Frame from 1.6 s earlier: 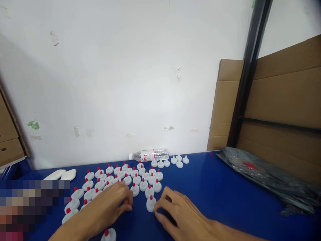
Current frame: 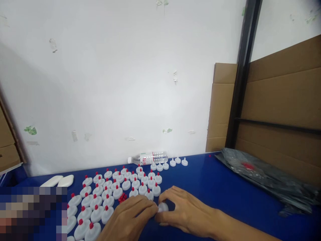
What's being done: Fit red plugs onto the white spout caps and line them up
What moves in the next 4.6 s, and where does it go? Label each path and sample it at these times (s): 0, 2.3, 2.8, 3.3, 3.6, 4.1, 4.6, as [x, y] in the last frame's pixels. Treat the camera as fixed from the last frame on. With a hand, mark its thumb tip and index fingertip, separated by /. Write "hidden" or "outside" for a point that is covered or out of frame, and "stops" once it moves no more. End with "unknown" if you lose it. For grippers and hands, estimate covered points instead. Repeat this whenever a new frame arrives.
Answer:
white spout cap: [162, 208] hidden hidden [172, 175] [172, 179] [171, 184] [171, 184]

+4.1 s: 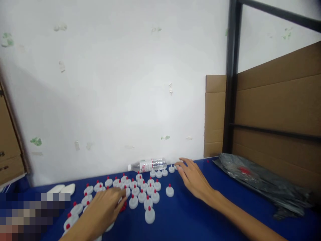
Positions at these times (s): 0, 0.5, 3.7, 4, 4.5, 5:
white spout cap: [183, 169] [182, 170] [160, 218] [164, 212] [165, 218] [159, 210]
small red plug: hidden hidden [154, 215] [158, 207] [157, 210] hidden
left hand: [123, 196]/[122, 207] [118, 198]/[121, 203] [134, 199]/[138, 205] [121, 189]/[121, 199] [119, 209]/[118, 211] [116, 209]/[120, 213]
right hand: [179, 167]/[175, 166] [179, 177]/[178, 169] [159, 235]/[159, 228] [162, 230]/[165, 218] [162, 231]/[158, 221] [165, 210]/[157, 206]

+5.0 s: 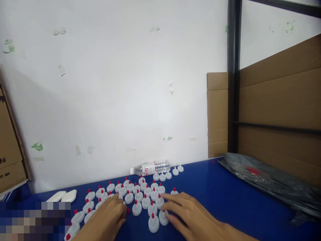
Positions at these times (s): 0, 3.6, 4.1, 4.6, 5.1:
white spout cap: [181, 169] [169, 228] [170, 233] [171, 239] [172, 214]
small red plug: hidden hidden [161, 231] [163, 235] [166, 215]
left hand: [118, 216]/[122, 221] [156, 224]/[160, 225] [160, 227]/[156, 232] [165, 235]/outside [148, 216]/[149, 229]
right hand: [170, 217]/[161, 212] [166, 231]/[160, 221] unknown

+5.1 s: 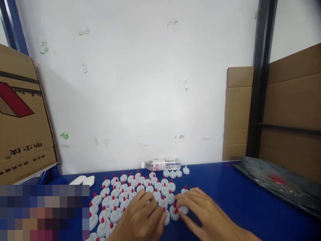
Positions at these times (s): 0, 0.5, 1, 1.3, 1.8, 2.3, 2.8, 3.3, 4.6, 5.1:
white spout cap: [186, 171] [186, 171] [186, 171] [186, 171] [187, 174] [191, 180] [180, 195] [180, 214] [185, 233] [192, 182]
small red plug: [177, 210] [181, 201] stops
small red plug: hidden hidden hidden hidden hidden hidden [156, 191] [170, 212] hidden [188, 180]
left hand: [161, 208]/[162, 220] [134, 187]/[135, 196] [139, 196]/[140, 201] [139, 200]/[140, 204] [134, 194]/[137, 204] [133, 205]/[137, 212] [150, 196]/[157, 198] [167, 211]/[172, 214] [172, 224]/outside [137, 189]/[140, 197]
right hand: [182, 213]/[177, 212] [184, 203]/[181, 204] [183, 199]/[181, 199] [189, 182]/[183, 181] [189, 181]/[185, 173] [189, 183]/[185, 181] [185, 203]/[175, 202] [181, 223]/[176, 214] outside/[174, 227] [189, 183]/[187, 183]

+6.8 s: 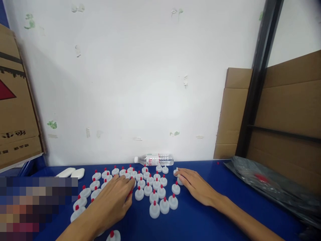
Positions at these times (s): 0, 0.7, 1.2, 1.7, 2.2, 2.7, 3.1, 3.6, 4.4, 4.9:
white spout cap: [176, 172] [175, 174] [173, 186] [170, 208] [169, 212] [169, 219] [167, 225] [175, 189] hidden hidden
small red plug: hidden hidden hidden hidden [159, 207] [159, 215] [163, 201] [168, 185] hidden hidden
left hand: [127, 191]/[130, 196] [137, 190]/[143, 193] [141, 189]/[150, 189] [154, 204]/[167, 205] [154, 204]/[158, 217] [154, 213]/[154, 230] [155, 215]/[156, 228] [143, 193]/[144, 203] [121, 192]/[127, 196] [124, 192]/[130, 197]
right hand: [180, 177]/[174, 175] [178, 180]/[172, 173] [176, 194]/[168, 190] [171, 217]/[162, 215] [170, 216]/[166, 221] [169, 219]/[172, 233] [166, 229]/[174, 239] [178, 194]/[166, 190] [176, 176]/[170, 174] [166, 170]/[164, 168]

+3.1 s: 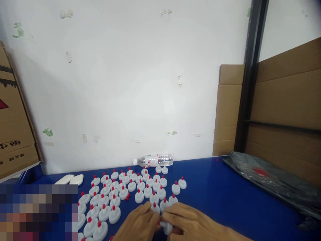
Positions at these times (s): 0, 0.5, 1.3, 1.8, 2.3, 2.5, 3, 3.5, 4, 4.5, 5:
white spout cap: [167, 227] [173, 190] hidden hidden [180, 175] [180, 175] [180, 175] [180, 175] [180, 175] [180, 175] hidden
white spout cap: [165, 171] [165, 171] [165, 171] [166, 169] [167, 206] [165, 211] [164, 212] [166, 212] [184, 164] [182, 168] [183, 171]
small red plug: [162, 203] [166, 186] hidden hidden [180, 170] [180, 170] [180, 170] [180, 170] [180, 170] hidden hidden
small red plug: hidden hidden hidden hidden hidden hidden [157, 210] [158, 211] [182, 158] [183, 162] [183, 166]
left hand: [156, 217]/[156, 230] [142, 196]/[143, 206] [120, 196]/[127, 199] [123, 196]/[130, 200] [145, 200]/[156, 204] [146, 203]/[158, 207] [152, 206]/[156, 217] [154, 209]/[158, 219] [127, 187]/[128, 197] [126, 196]/[127, 202] [125, 196]/[128, 202]
right hand: [166, 230]/[175, 240] [176, 194]/[164, 191] [174, 176]/[169, 174] [164, 171]/[163, 169] [164, 213]/[161, 206] [163, 219]/[163, 215] [165, 218]/[167, 226] [167, 217]/[166, 228] [183, 168]/[178, 162] [181, 168]/[177, 170] [152, 177]/[153, 172]

